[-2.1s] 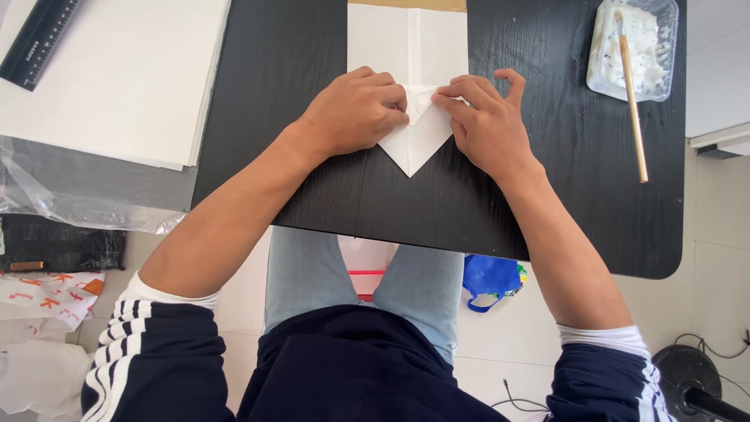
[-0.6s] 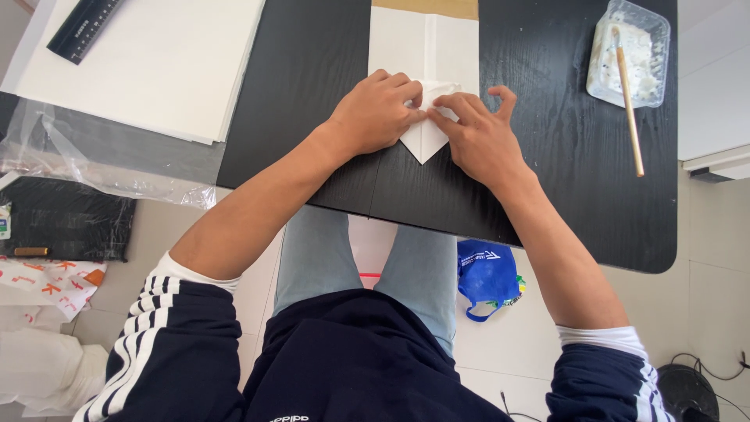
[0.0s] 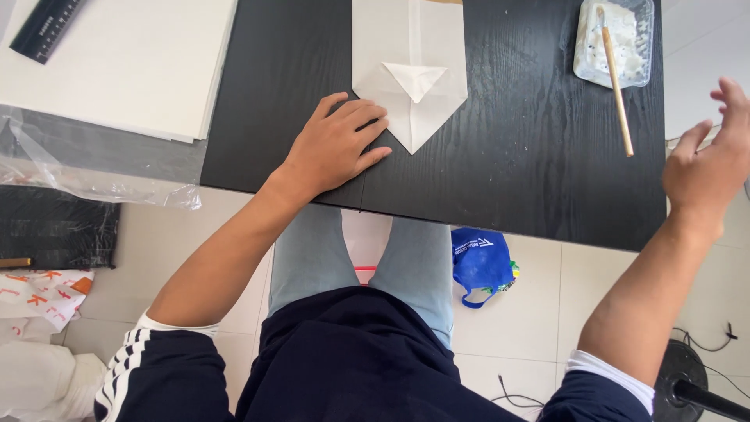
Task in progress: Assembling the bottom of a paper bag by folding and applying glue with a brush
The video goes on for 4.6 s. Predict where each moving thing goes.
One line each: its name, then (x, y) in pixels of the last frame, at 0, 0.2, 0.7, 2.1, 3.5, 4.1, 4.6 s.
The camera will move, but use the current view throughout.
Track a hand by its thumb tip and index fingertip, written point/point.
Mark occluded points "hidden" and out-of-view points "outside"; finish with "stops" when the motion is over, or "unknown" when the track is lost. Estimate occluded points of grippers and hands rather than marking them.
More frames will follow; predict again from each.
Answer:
wooden-handled glue brush: (616, 84) (616, 84) (613, 84) (641, 80) (693, 78) (678, 66) (700, 67)
left hand: (388, 149)/(382, 126) (393, 164)/(386, 131) (402, 172)/(400, 147) (439, 161)/(411, 154) (412, 90)/(405, 94) stops
right hand: (710, 126)/(724, 82) (623, 146)/(657, 97) (594, 110)/(616, 74) (636, 101)/(637, 78) (723, 87)/(709, 85) (704, 64)/(692, 66) (718, 68)/(705, 66)

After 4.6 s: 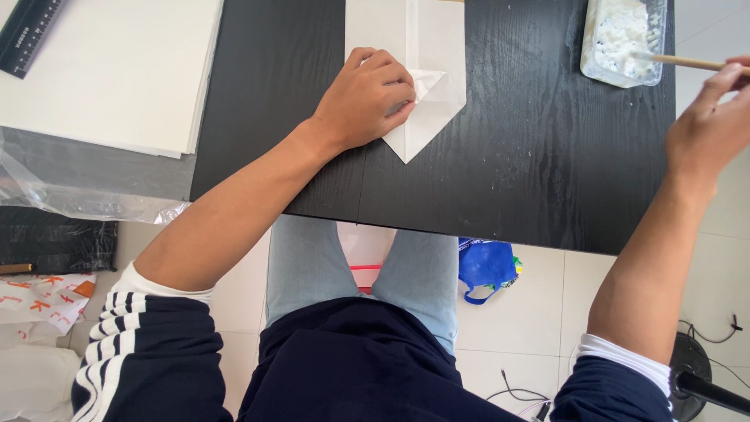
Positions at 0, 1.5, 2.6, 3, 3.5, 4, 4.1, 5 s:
wooden-handled glue brush: (721, 67) (711, 52) (721, 47) (616, 117) (544, 138) (539, 132) (537, 132) (579, 136)
right hand: (740, 68)/(725, 64) (730, 40)/(715, 53) (745, 101)/(733, 83) (641, 128)/(637, 127) (544, 137)/(543, 133) (537, 129)/(533, 127) (536, 128)/(532, 126) (590, 136)/(584, 134)

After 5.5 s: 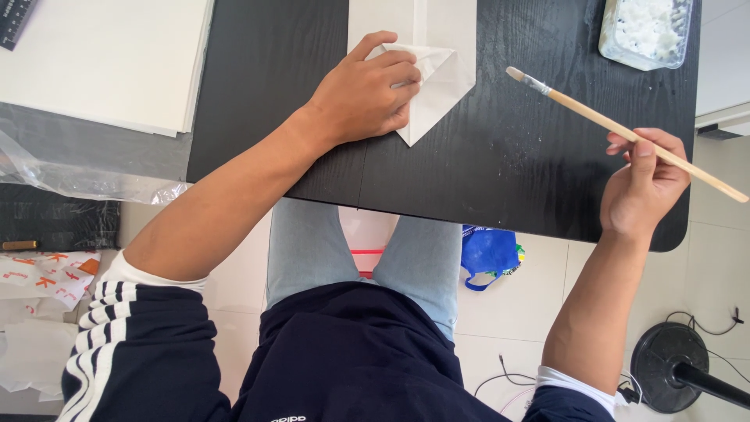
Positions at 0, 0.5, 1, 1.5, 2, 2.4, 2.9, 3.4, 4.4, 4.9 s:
white paper bag with brown top band: (414, 32) (413, 29) (414, 27) (411, 24) (412, 26) (413, 28) (413, 28) (414, 31) (412, 26) (401, 70)
wooden-handled glue brush: (625, 132) (653, 138) (669, 136) (670, 134) (678, 137) (674, 137) (672, 137) (668, 134) (670, 109) (634, 89)
left hand: (406, 96)/(407, 89) (419, 104)/(405, 94) (417, 102)/(408, 95) (413, 100)/(405, 95) (410, 108)/(407, 95) (398, 141)/(389, 109) (420, 128)/(409, 131) (452, 145)/(428, 132) (410, 176)/(410, 124) (391, 220)/(395, 161)
right hand: (644, 138)/(635, 134) (667, 158)/(664, 142) (683, 160)/(682, 134) (684, 155)/(682, 130) (689, 160)/(690, 133) (686, 158)/(688, 135) (682, 159)/(684, 135) (679, 155)/(679, 136) (666, 124)/(675, 97) (633, 144)/(656, 98)

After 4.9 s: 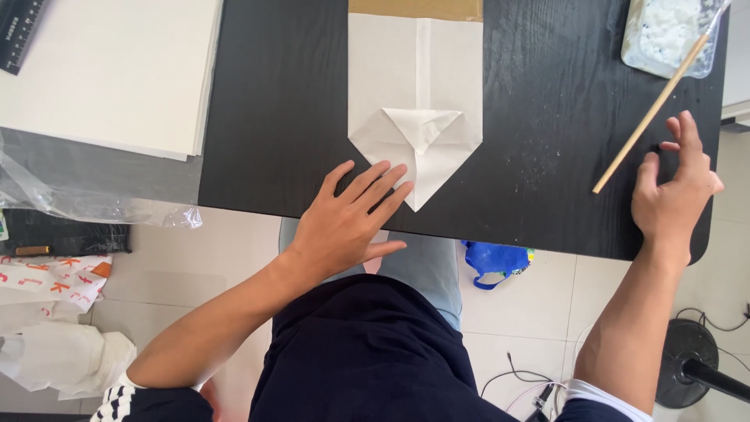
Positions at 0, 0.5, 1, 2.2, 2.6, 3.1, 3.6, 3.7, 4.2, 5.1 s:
white paper bag with brown top band: (416, 91) (414, 96) (415, 99) (414, 152) (415, 154) (413, 153) (415, 153) (416, 153) (419, 149) (420, 143)
wooden-handled glue brush: (659, 103) (675, 103) (675, 88) stops
left hand: (405, 242)/(409, 184) (391, 230)/(414, 193) (415, 242)/(395, 174) (418, 256)/(421, 253) (394, 234)/(395, 234) (403, 235)/(399, 227) (435, 236)/(428, 240) (431, 238)/(426, 241) (393, 224)/(381, 222) (399, 201)/(391, 196)
right hand: (655, 160)/(683, 114) (654, 123)/(665, 86) (695, 93)/(718, 66) (424, 243)/(421, 241) (434, 237)/(434, 235) (440, 231)/(441, 229) (442, 230)/(441, 227) (441, 231)/(441, 227) (444, 224)/(447, 224) (415, 228)/(412, 203)

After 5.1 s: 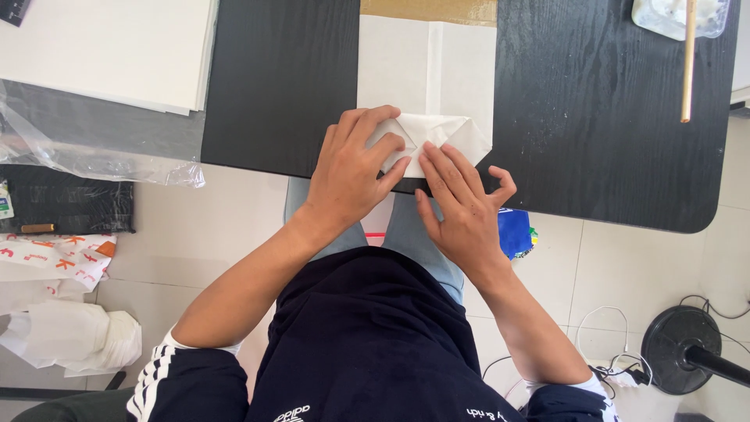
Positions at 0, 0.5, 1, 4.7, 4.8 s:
white paper bag with brown top band: (427, 94) (433, 79) (427, 68) (442, 38) (441, 39)
wooden-handled glue brush: (690, 34) (690, 34) (690, 34) hidden (678, 125)
left hand: (405, 156)/(396, 151) (416, 192)/(432, 174) (435, 197)/(450, 177) (408, 126)/(404, 134) (408, 126)/(404, 134)
right hand: (421, 183)/(418, 156) (411, 192)/(424, 137) (446, 190)/(424, 124) unknown

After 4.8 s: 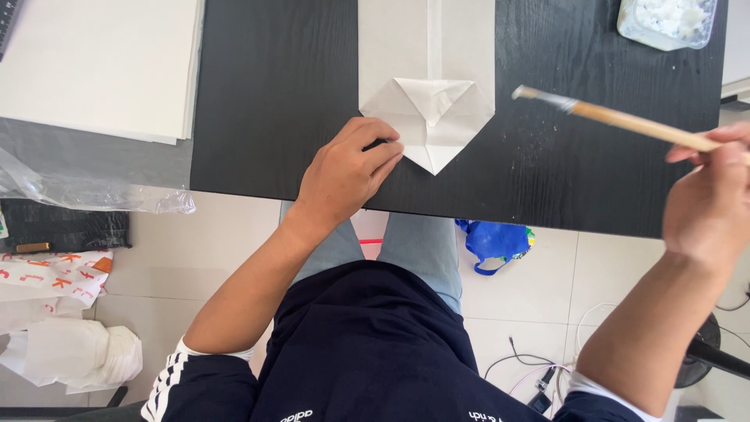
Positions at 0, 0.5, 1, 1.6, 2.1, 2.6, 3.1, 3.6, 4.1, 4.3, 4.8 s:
wooden-handled glue brush: (668, 134) (601, 200) (602, 210) (602, 196) (583, 192) (617, 180) (579, 119) (598, 117) (602, 119) (583, 121) (595, 128)
right hand: (727, 144)/(714, 138) (617, 201)/(610, 197) (607, 213)/(607, 205) (623, 202)/(618, 194) (568, 191)/(563, 183) (619, 181)/(615, 173) (563, 114)/(552, 114) (597, 105)/(583, 109) (604, 107)/(589, 112) (578, 112)/(565, 115) (595, 116)/(582, 120)

